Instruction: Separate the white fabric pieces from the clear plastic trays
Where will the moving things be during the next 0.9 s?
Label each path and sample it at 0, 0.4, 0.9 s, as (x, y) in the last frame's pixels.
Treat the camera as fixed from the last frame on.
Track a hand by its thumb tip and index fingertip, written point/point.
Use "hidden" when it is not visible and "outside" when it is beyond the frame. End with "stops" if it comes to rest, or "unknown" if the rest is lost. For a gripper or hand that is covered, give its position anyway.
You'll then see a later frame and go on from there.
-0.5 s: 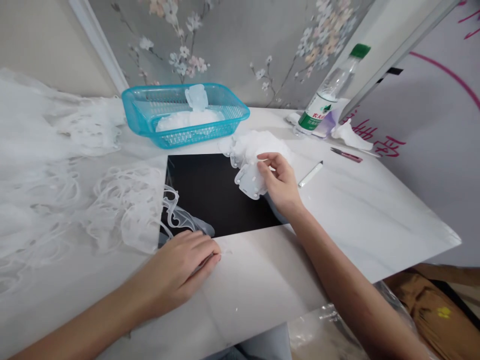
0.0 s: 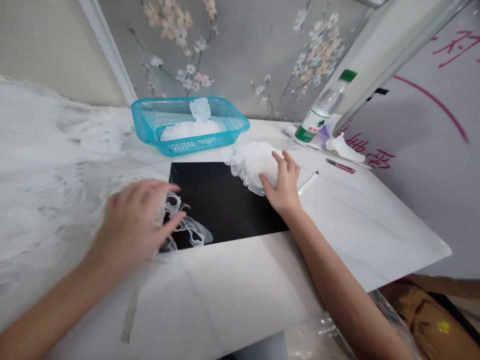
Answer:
bunch of stringy white trimmings: (159, 215) (178, 246) (372, 155)
left hand: (178, 214)/(171, 199) (197, 236)/(195, 232) (196, 237)/(198, 223)
right hand: (261, 174)/(270, 155) (179, 273)/(173, 214) (346, 178)/(350, 158)

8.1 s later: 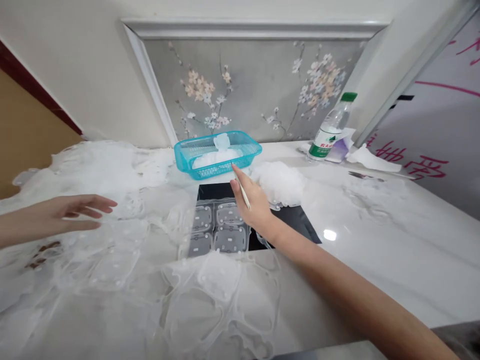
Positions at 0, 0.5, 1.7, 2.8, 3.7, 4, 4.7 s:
white craft knife: (242, 191) (235, 194) (229, 224) (222, 245) (234, 227) (241, 210) (263, 200)
translucent sheet of molded dotted pieces: (219, 255) (215, 252) (214, 259) (214, 259) (213, 262) (212, 260) (216, 242)
left hand: (113, 210)/(116, 210) (188, 218)/(183, 213) (193, 228)/(196, 214) (193, 226)/(198, 212) (192, 222)/(195, 210) (192, 221)/(194, 219) (187, 202)/(186, 182)
right hand: (232, 181)/(228, 171) (225, 192)/(218, 195) (207, 226)/(205, 227) (203, 240)/(200, 240) (215, 224)/(217, 228) (233, 204)/(231, 202) (241, 178)/(244, 191)

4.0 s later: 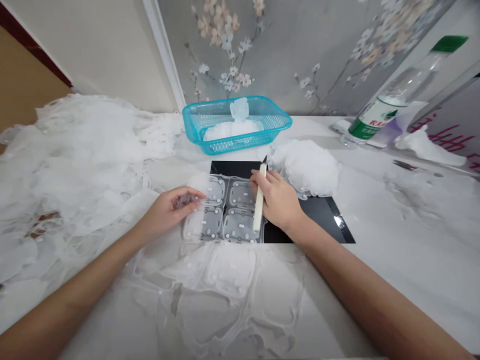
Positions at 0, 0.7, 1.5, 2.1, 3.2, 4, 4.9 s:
white craft knife: (260, 195) (293, 186) (363, 318) (292, 181) (301, 183) (291, 191) (290, 197)
translucent sheet of molded dotted pieces: (225, 248) (234, 233) (241, 223) (242, 224) (242, 224) (242, 224) (242, 220)
left hand: (203, 203)/(204, 200) (199, 181)/(198, 155) (252, 202)/(254, 176) (253, 203)/(250, 172) (254, 198)/(250, 172) (255, 198)/(250, 171) (250, 230)/(251, 186)
right hand: (252, 187)/(248, 184) (270, 156)/(268, 172) (322, 311)/(357, 333) (259, 178)/(263, 181) (266, 188)/(270, 193) (260, 192)/(263, 196) (255, 209)/(259, 210)

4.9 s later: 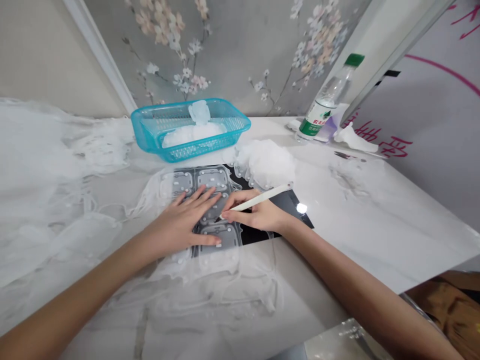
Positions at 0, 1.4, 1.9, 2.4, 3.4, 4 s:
white craft knife: (255, 201) (274, 196) (258, 215) (272, 203) (268, 200) (237, 213)
right hand: (222, 219)/(227, 219) (233, 216)/(236, 218) (221, 226)/(223, 228) (238, 218)/(244, 225) (235, 220)/(235, 220) (232, 200)/(239, 199)

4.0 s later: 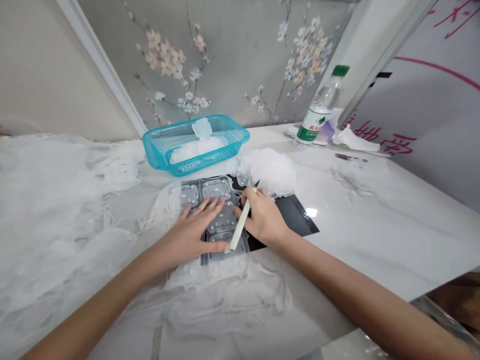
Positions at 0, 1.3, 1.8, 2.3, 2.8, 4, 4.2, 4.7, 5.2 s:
white craft knife: (242, 220) (291, 193) (236, 218) (234, 224) (239, 223) (241, 212) (246, 211) (274, 227) (279, 213)
left hand: (229, 244)/(223, 201) (192, 233)/(202, 198) (188, 237)/(200, 197) (191, 237)/(201, 196) (191, 237)/(202, 196) (195, 236)/(203, 196) (193, 236)/(202, 196) (231, 269)/(239, 223) (226, 246)/(232, 210)
right hand: (237, 207)/(243, 206) (267, 168)/(280, 174) (197, 230)/(199, 226) (200, 233)/(200, 237) (208, 235)/(206, 237) (210, 230)/(212, 231) (214, 225)/(217, 226) (238, 199)/(241, 207) (232, 223)/(236, 219)

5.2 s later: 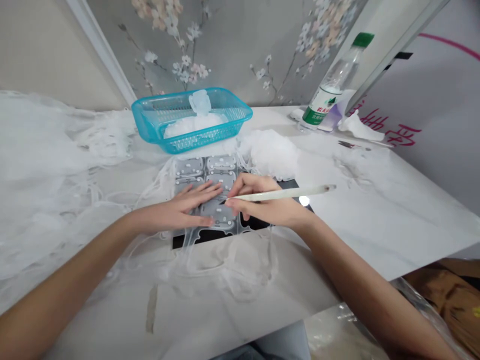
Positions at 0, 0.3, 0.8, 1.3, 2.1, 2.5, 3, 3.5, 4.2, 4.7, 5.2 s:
white craft knife: (279, 194) (262, 214) (256, 229) (274, 214) (260, 223) (274, 210) (259, 217) (267, 216) (276, 194) (274, 199) (266, 225)
right hand: (229, 202)/(233, 199) (219, 229)/(232, 225) (215, 234)/(227, 236) (240, 228)/(248, 231) (219, 234)/(233, 233) (237, 230)/(250, 227) (217, 227)/(231, 228) (229, 232)/(244, 230) (228, 200)/(240, 200) (225, 198)/(237, 199) (227, 192)/(222, 191)

